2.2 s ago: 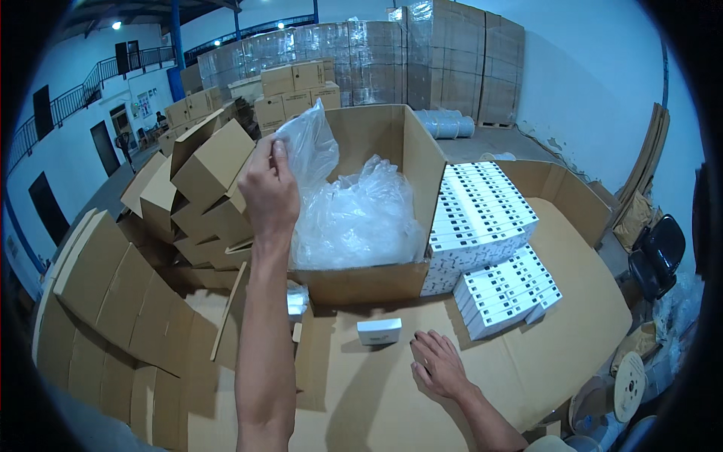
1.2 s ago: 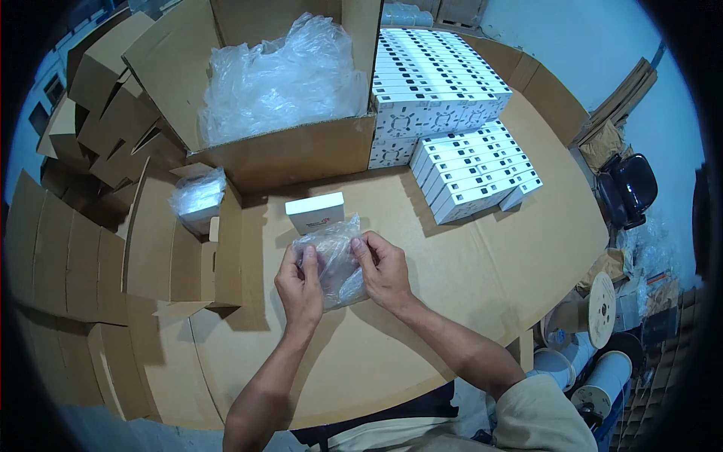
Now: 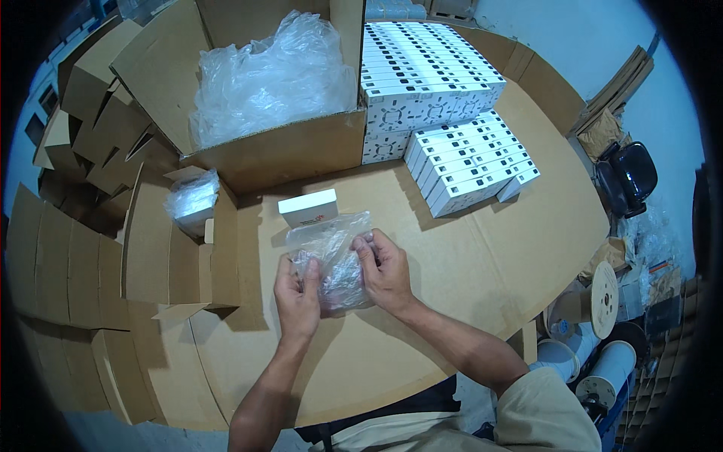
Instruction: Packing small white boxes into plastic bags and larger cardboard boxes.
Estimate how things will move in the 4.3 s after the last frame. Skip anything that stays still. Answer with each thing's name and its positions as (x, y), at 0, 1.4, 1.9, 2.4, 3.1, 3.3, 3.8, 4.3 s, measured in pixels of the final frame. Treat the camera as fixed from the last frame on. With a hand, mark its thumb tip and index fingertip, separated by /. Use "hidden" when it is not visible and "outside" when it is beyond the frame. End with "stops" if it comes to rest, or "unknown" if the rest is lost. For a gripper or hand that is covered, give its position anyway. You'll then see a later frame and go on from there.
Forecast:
clear plastic bag: (333, 263) (325, 277) (324, 277) (320, 279) (326, 279) stops
left hand: (300, 255)/(312, 258) (284, 252)/(295, 254) (275, 250)/(290, 256) (280, 248)/(289, 254) (293, 248)/(298, 251) (295, 249)/(299, 250) (304, 253)/(298, 251) (321, 262)/(302, 247)
right hand: (354, 243)/(353, 250) (357, 253)/(354, 266) (346, 230)/(340, 243) (329, 242)/(333, 239) (340, 240)/(339, 221) (336, 244)/(334, 227) (337, 241)/(338, 235) (343, 254)/(342, 248)

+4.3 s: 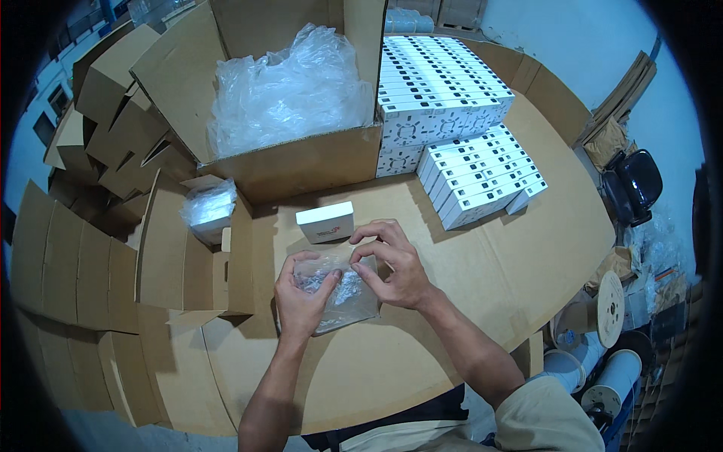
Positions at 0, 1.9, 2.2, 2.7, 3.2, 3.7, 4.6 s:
clear plastic bag: (341, 292) (342, 290) (338, 286) (335, 285) (337, 272) stops
small white box with logo: (325, 221) (325, 221) (325, 221) (325, 221) (325, 221) (328, 222) (359, 197)
left hand: (336, 273)/(317, 258) (347, 287)/(330, 262) (348, 288)/(332, 266) (345, 286)/(331, 263) (347, 284)/(330, 270) (342, 282)/(326, 269) (341, 287)/(324, 264)
right hand: (358, 266)/(358, 259) (341, 261)/(341, 256) (330, 264)/(329, 258) (330, 269)/(323, 258) (368, 227)/(358, 214) (351, 229)/(344, 204) (384, 212)/(394, 202)

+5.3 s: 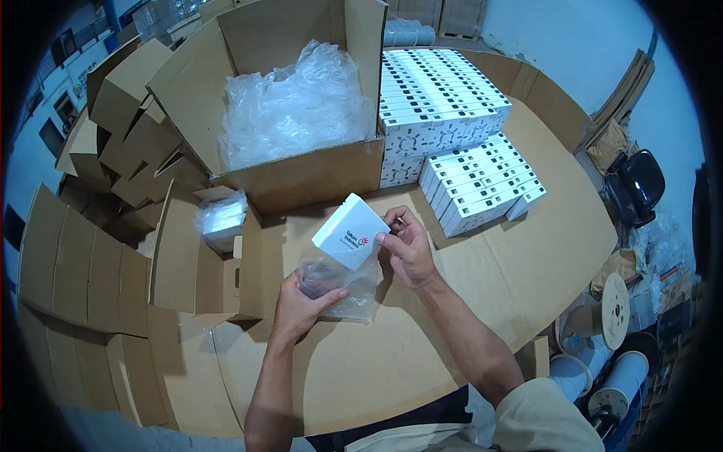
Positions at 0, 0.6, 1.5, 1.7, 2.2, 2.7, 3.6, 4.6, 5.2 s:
clear plastic bag: (340, 286) (343, 289) (340, 286) (339, 286) (337, 288) (334, 293) (334, 277) (329, 270) (331, 262)
small white box with logo: (351, 232) (353, 239) (340, 242) (342, 246) (338, 254) (330, 263) (328, 251) (329, 259) (331, 260)
left hand: (346, 292)/(331, 270) (348, 294)/(335, 269) (346, 293)/(330, 273) (343, 290)/(328, 268) (338, 281)/(326, 264) (324, 267)/(322, 261) (292, 249)/(297, 249) stops
right hand: (378, 237)/(387, 222) (377, 238)/(386, 221) (368, 235)/(376, 225) (366, 235)/(373, 227) (363, 239)/(367, 230) (351, 242)/(352, 231) (354, 244)/(355, 238) (359, 247)/(357, 245) (363, 242)/(363, 239)

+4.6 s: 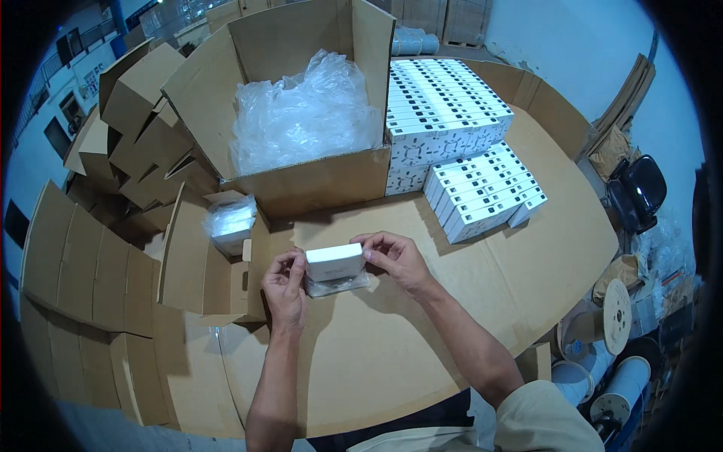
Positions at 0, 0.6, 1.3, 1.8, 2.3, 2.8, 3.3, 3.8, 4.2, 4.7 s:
clear plastic bag: (336, 275) (338, 266) (335, 256) (329, 254) (331, 257) (336, 263) stops
left hand: (299, 260)/(299, 255) (299, 257)/(301, 253) (294, 257)/(295, 251) (279, 250)/(282, 243) (324, 262)/(317, 250) (324, 263)/(322, 259) (317, 253)/(313, 262) (313, 249)/(305, 262) stops
right hand: (365, 252)/(363, 250) (369, 248)/(369, 244) (370, 246)/(372, 242) (348, 263)/(351, 232) (352, 258)/(349, 235) (359, 247)/(349, 243) (358, 249)/(356, 249) (358, 243)/(361, 244) (363, 255)/(360, 239) (352, 266)/(346, 249)

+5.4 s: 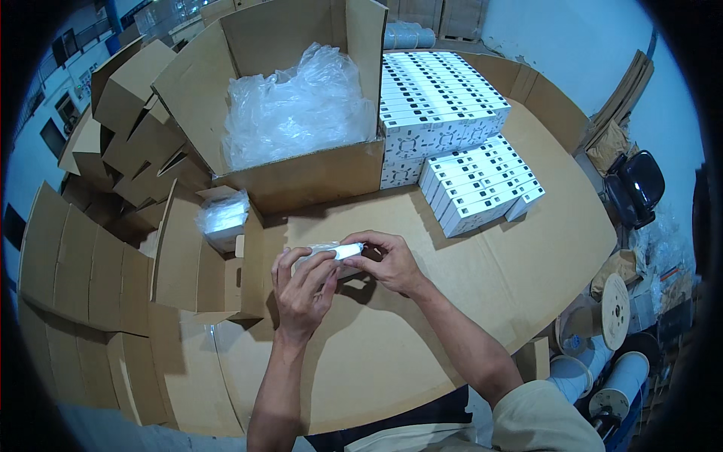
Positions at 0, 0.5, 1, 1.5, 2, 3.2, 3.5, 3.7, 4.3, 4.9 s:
clear plastic bag: (337, 258) (333, 260) (328, 260) (328, 249) (263, 201) (216, 226) (222, 232) stops
small white box with logo: (338, 259) (334, 260) (331, 261) (334, 250) (269, 203) (219, 227) (224, 234) (225, 236) stops
left hand: (332, 272)/(333, 264) (328, 267)/(317, 253) (329, 262)/(318, 244) (325, 272)/(303, 249) (327, 347)/(306, 315) (324, 339)/(308, 311) (324, 339)/(310, 311) (323, 338)/(309, 310) (324, 340)/(307, 311) (321, 306)/(318, 275)
right hand: (347, 261)/(343, 244) (347, 255)/(343, 240) (351, 256)/(340, 237) (355, 248)/(348, 231) (304, 216)/(304, 196) (249, 226)/(235, 214) (248, 233)/(238, 225) (246, 233)/(242, 224) (268, 253)/(251, 221) (388, 258)/(381, 215)

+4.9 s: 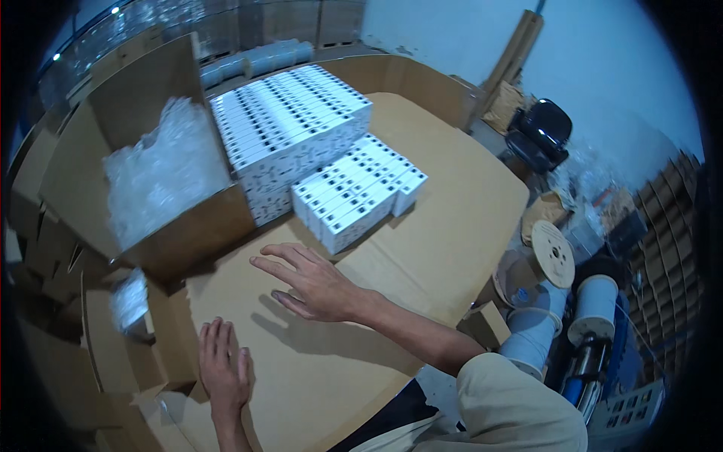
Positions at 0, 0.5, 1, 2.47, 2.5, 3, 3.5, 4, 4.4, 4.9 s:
small white box with logo: (410, 193) (410, 193) (409, 196) (278, 285) (269, 286) (216, 291) (223, 276) (224, 285) stops
left hand: (242, 355)/(227, 327) (220, 309)/(212, 288) (217, 313)/(212, 291) (225, 323)/(217, 303) (224, 322)/(216, 302) (197, 305)/(208, 299) (220, 305)/(199, 282) (215, 305)/(205, 288) (219, 308)/(189, 281) (154, 228)/(147, 214)
right hand: (279, 295)/(255, 258) (413, 213)/(416, 176) (420, 213)/(419, 187) (301, 284)/(288, 266) (290, 287)/(277, 270) (245, 295)/(225, 281) (251, 281)/(250, 254) (253, 286)/(245, 257) (264, 283)/(253, 247) (285, 308)/(273, 284)

